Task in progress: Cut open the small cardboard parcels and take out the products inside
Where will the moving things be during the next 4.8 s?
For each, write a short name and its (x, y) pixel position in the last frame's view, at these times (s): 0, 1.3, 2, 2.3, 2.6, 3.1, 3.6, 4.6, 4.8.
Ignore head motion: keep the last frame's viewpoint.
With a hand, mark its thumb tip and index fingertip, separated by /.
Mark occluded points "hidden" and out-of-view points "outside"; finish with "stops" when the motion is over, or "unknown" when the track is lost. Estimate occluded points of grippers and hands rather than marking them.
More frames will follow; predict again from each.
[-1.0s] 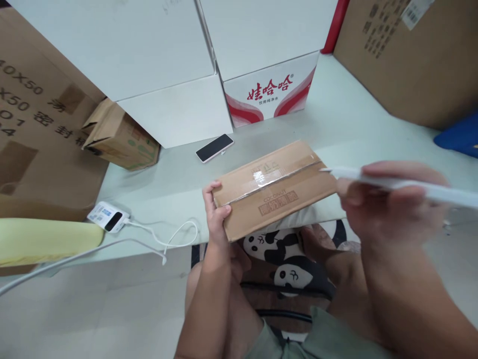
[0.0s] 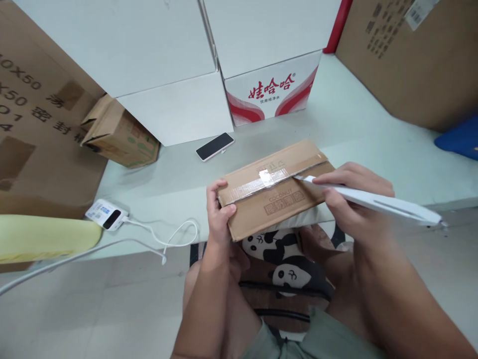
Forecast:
small printed cardboard parcel: (275, 189) (275, 187) (279, 196) (277, 195) (280, 196) (281, 207) (286, 208) (275, 195) (278, 194)
white utility knife: (370, 200) (327, 164) stops
left hand: (237, 205)/(224, 185) (211, 190)/(217, 198) (206, 200)/(237, 199) (219, 200)/(233, 188) (222, 203)/(233, 188) (231, 223)/(250, 221) (235, 222)/(255, 229) (183, 198)/(202, 201) (196, 194)/(198, 204)
right hand: (320, 188)/(307, 187) (344, 174)/(336, 164) (393, 204)/(352, 230) (366, 207)/(299, 217) (361, 212)/(306, 226) (365, 222)/(309, 237) (326, 191)/(310, 200) (356, 195)/(331, 219) (354, 192)/(328, 217)

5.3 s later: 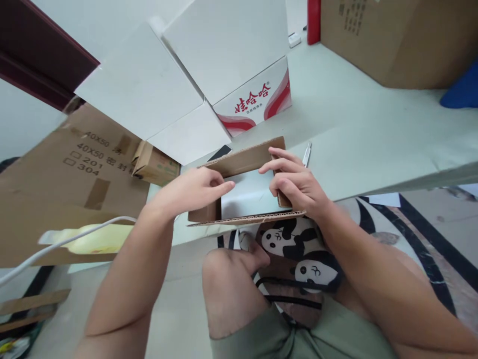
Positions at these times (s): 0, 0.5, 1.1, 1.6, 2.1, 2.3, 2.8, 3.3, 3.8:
small printed cardboard parcel: (243, 182) (250, 177) (256, 172) (254, 176) (255, 174) (254, 175) (253, 195) (242, 169) (245, 140)
light blue and white product box: (246, 196) (248, 188) (258, 167) (246, 179) (251, 179) (250, 180) (160, 140) (202, 172) (222, 187)
left hand: (237, 184)/(220, 199) (236, 174)/(234, 177) (269, 171)/(274, 166) (249, 204)/(256, 167) (248, 203)/(266, 154) (247, 202)/(266, 152) (19, 83)/(27, 39) unknown
right hand: (277, 179)/(271, 200) (276, 175)/(267, 192) (274, 174)/(262, 184) (270, 178)/(261, 188) (270, 177)/(261, 187) (274, 176)/(263, 187) (266, 196)/(273, 171) (253, 179)/(265, 157) (261, 150)/(260, 125)

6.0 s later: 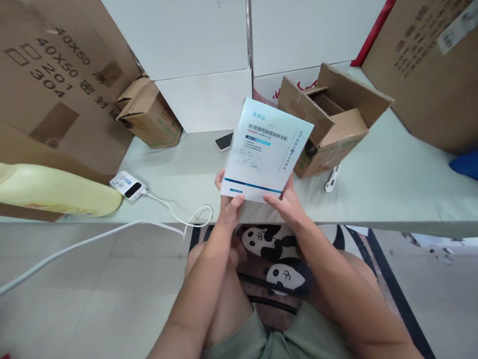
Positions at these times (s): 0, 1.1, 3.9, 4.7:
light blue and white product box: (265, 152) outside hidden hidden
right hand: (264, 193)/(281, 156) outside unknown

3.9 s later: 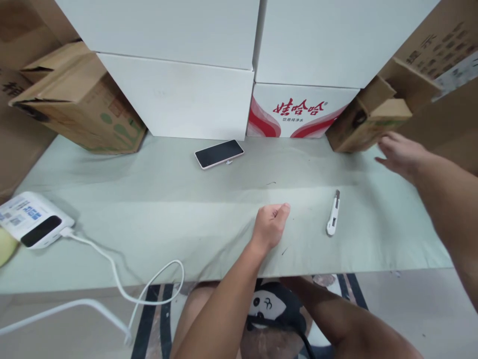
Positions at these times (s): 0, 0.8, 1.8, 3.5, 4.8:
long plain-topped cardboard parcel: (86, 108) (86, 108) (88, 125) (301, 243) (319, 239)
left hand: (287, 203)/(274, 220) (244, 212)/(230, 239) (185, 208)/(178, 236) (270, 287)/(237, 205) (278, 270)/(254, 226)

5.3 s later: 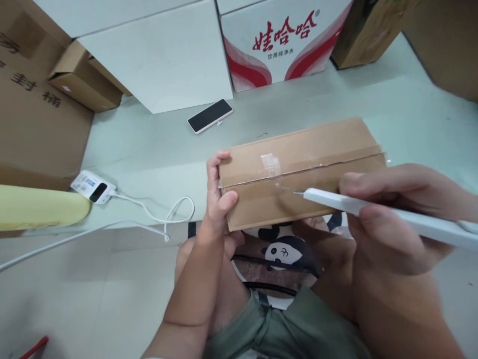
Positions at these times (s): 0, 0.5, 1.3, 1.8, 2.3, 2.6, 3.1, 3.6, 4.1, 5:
white utility knife: hidden hidden (394, 229) (398, 230) (396, 226) (398, 226) (423, 208) (434, 219) (461, 221) (474, 225)
left hand: (237, 196)/(227, 157) (239, 193)/(228, 160) (239, 191)/(228, 160) (239, 192)/(228, 160) (238, 191)/(228, 160) (239, 191)/(228, 160) (238, 192)/(227, 160) (239, 190)/(226, 160) (240, 188)/(227, 159) (237, 185)/(225, 158)

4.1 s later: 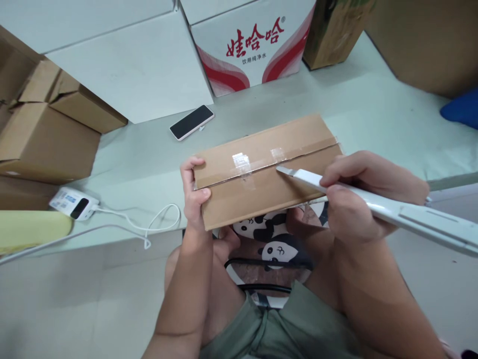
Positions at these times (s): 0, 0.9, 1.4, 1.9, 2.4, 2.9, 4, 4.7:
white utility knife: (381, 206) (387, 209) (383, 220) (400, 210) (399, 160) (376, 178) (391, 177) (394, 182)
long plain-topped cardboard parcel: (267, 171) (265, 171) (267, 170) (269, 169) (272, 171) (271, 174) (266, 178) (260, 177)
left hand: (212, 192)/(201, 165) (211, 190)/(200, 164) (211, 190)/(200, 164) (211, 191)/(200, 163) (199, 192)/(188, 159) (203, 176)/(191, 161) unknown
right hand: (328, 188)/(321, 196) (330, 179)/(331, 189) (330, 185)/(333, 200) (411, 183)/(363, 185) (406, 134)/(391, 139) (361, 163)/(356, 160) (393, 147)/(368, 168) (389, 155)/(356, 174)

